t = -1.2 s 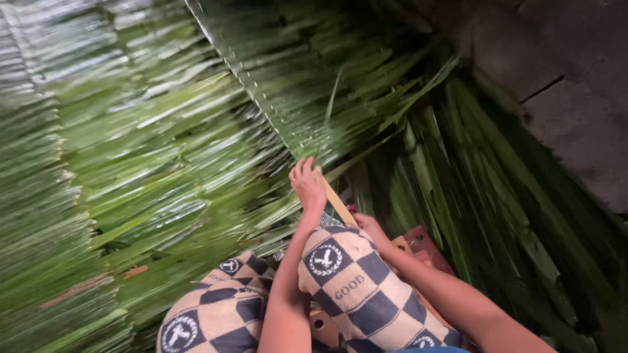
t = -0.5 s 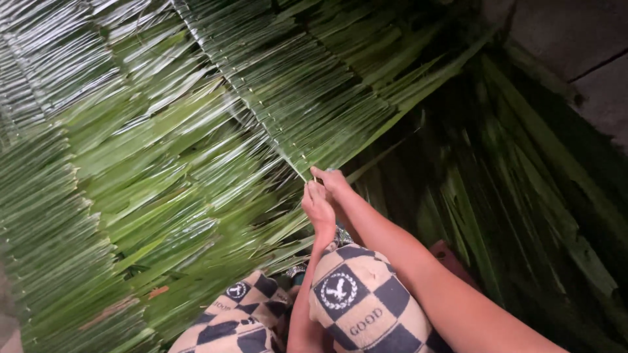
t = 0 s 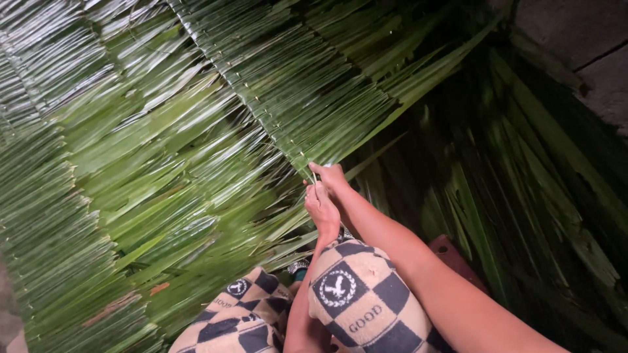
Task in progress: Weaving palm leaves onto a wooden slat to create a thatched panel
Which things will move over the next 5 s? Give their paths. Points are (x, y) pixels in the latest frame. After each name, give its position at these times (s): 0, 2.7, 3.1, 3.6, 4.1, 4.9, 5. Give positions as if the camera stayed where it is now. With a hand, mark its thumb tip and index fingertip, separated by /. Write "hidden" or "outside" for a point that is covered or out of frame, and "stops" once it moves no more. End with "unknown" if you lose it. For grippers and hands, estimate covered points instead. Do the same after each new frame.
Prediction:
long green palm leaves, stacked pair: hidden (456, 319) outside outside outside outside outside
thatched leaf panel on wooden slat: (285, 88) (256, 80) stops
left hand: (316, 183)/(326, 193) (447, 289)/(458, 276) (496, 319)/(478, 299) outside/(348, 340) outside/(253, 332) outside outside
right hand: (297, 166)/(311, 173) outside outside outside outside outside/(444, 336) outside/(444, 348)

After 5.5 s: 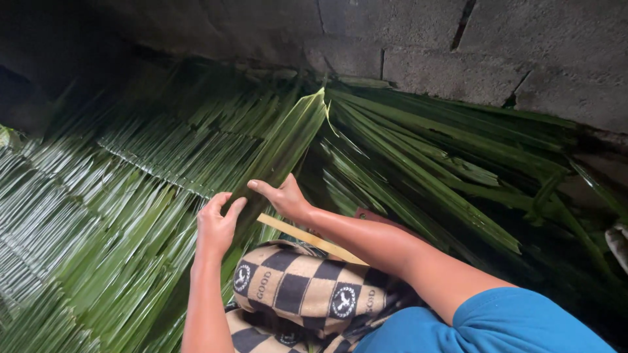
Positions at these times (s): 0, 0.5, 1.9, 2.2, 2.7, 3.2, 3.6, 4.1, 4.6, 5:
long green palm leaves, stacked pair: (245, 198) (243, 195) (240, 194) (230, 195) (229, 204) (260, 223) (264, 221) (264, 210) (265, 211) (270, 207)
thatched leaf panel on wooden slat: (177, 155) (177, 155) (177, 155) (177, 155) (177, 155) (177, 155) (177, 155) (177, 155) (177, 155) (211, 150)
left hand: (243, 203)/(236, 198) (228, 195)/(227, 194) (234, 218)/(228, 213) (218, 212)/(215, 209) (222, 207)/(218, 213) (255, 230)/(251, 237) (255, 222)/(257, 227) (255, 215)/(256, 221) (248, 210)/(251, 213) (248, 206)/(246, 203)
right hand: (253, 183)/(249, 177) (252, 172)/(252, 161) (243, 153)/(249, 152) (247, 152)/(249, 144) (231, 170)/(244, 161) (256, 200)/(266, 196) (266, 199)/(273, 196) (266, 192)/(271, 190) (272, 197)/(279, 194) (273, 192)/(280, 185)

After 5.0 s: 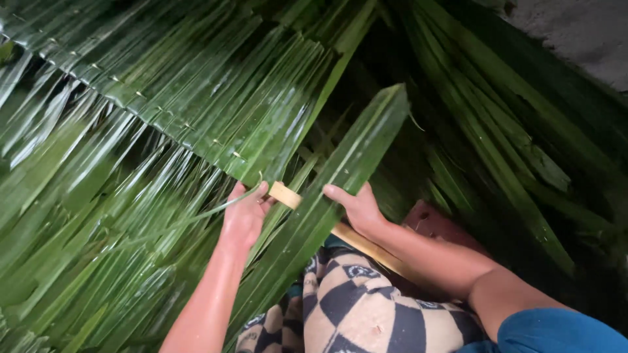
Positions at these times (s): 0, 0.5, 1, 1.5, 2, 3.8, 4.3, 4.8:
long green palm leaves, stacked pair: (316, 211) (281, 200) (287, 191) (286, 191) (284, 196) (320, 144) (333, 137) (328, 138)
thatched leaf panel on wooden slat: (206, 83) (218, 95) (218, 95) (218, 95) (218, 95) (220, 113) (230, 118) (238, 123)
left hand: (264, 187)/(257, 178) (260, 211)/(257, 211) (273, 205)/(262, 203) (274, 204)/(261, 202) (303, 222)/(275, 200) (289, 183)/(277, 192) (258, 181)/(256, 183) (271, 204)/(279, 206)
right hand: (324, 187)/(332, 171) (294, 164)/(299, 158) (295, 158)/(301, 152) (293, 171)/(300, 165) (288, 169)/(297, 160) (310, 198)/(310, 199) (291, 175)/(304, 166) (290, 181)/(296, 177)

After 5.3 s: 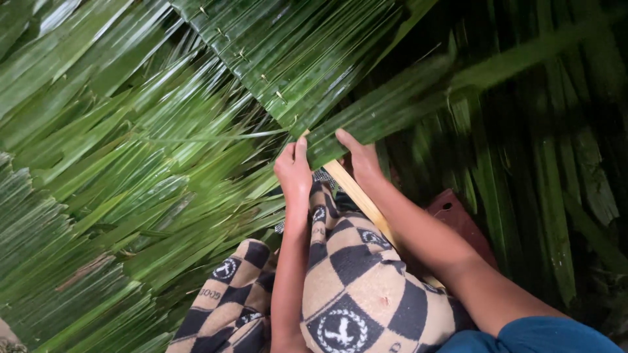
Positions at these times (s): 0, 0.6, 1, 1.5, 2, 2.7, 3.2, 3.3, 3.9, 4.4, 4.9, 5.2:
long green palm leaves, stacked pair: (388, 108) (385, 102) (392, 110) (398, 123) (381, 81) (387, 79) (391, 88) (390, 89) (390, 87) (386, 84) (392, 91) (388, 90)
thatched leaf panel on wooden slat: (289, 49) (289, 49) (289, 49) (289, 49) (289, 49) (291, 32) (295, 56) (295, 57) (291, 60) (290, 59) (293, 60) (287, 60)
thin green stitching strip: (216, 138) (216, 138) (216, 138) (216, 138) (216, 138) (227, 38) (258, 43) (258, 43) (258, 43) (218, 66) (258, 53) (265, 51)
left hand: (300, 142)/(304, 148) (311, 141)/(305, 139) (309, 152)/(301, 149) (307, 153)/(301, 149) (298, 128)/(293, 128) (281, 97)/(286, 103) (311, 151)/(315, 150) (306, 148)/(310, 146) (313, 153)/(315, 158) (323, 132)/(314, 128) stops
right hand: (337, 132)/(344, 128) (330, 123)/(340, 121) (333, 129)/(339, 134) (343, 140)/(350, 133) (323, 108)/(336, 98) (329, 104)/(348, 90) (337, 116)/(349, 110) (330, 120)/(342, 112) (328, 122)/(338, 115) (333, 130)/(337, 133) (345, 133)/(344, 139) (326, 123)/(338, 111)

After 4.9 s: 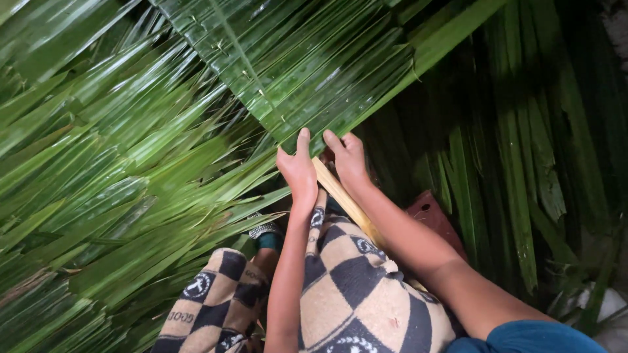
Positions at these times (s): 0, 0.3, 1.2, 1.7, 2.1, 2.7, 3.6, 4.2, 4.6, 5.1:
long green palm leaves, stacked pair: (378, 93) (375, 92) (372, 85) (372, 88) (374, 80) (366, 77) (367, 89) stops
thatched leaf panel on wooden slat: (283, 54) (277, 53) (276, 44) (281, 32) (282, 12) (274, 16) (273, 41) (276, 46) (274, 40) (271, 35)
thin green stitching strip: (235, 44) (244, 42) (222, 25) outside (94, 69) (189, 83) (253, 92) (262, 80) (262, 109) (308, 128)
left hand: (306, 129)/(295, 128) (305, 131)/(296, 131) (283, 127)/(278, 125) (210, 84)/(110, 40) outside unknown
right hand: (327, 135)/(326, 141) (308, 124)/(320, 112) (304, 120)/(312, 114) (306, 116)/(318, 102) (313, 112)/(322, 99) (306, 108)/(319, 99) (305, 113)/(320, 104) stops

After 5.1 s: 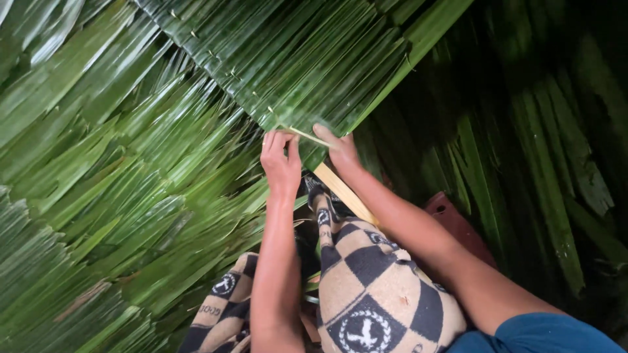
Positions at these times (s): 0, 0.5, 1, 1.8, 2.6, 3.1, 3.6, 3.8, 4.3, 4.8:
thatched leaf panel on wooden slat: (275, 59) (277, 65) (278, 68) (274, 62) (277, 63) (278, 66) (277, 68) (278, 67) (278, 72) (283, 72)
thin green stitching strip: (314, 135) (290, 139) (311, 127) (259, 97) (284, 117) (287, 120) (287, 122) (289, 123) (296, 132) (302, 136)
left hand: (296, 138)/(296, 143) (292, 135)/(291, 140) (295, 134)/(292, 142) (295, 140)/(290, 141) (302, 152)/(300, 144) (300, 152)/(301, 143) (303, 151)/(303, 142) (302, 152)/(302, 144) (307, 153)/(307, 144) (309, 154)/(309, 147)

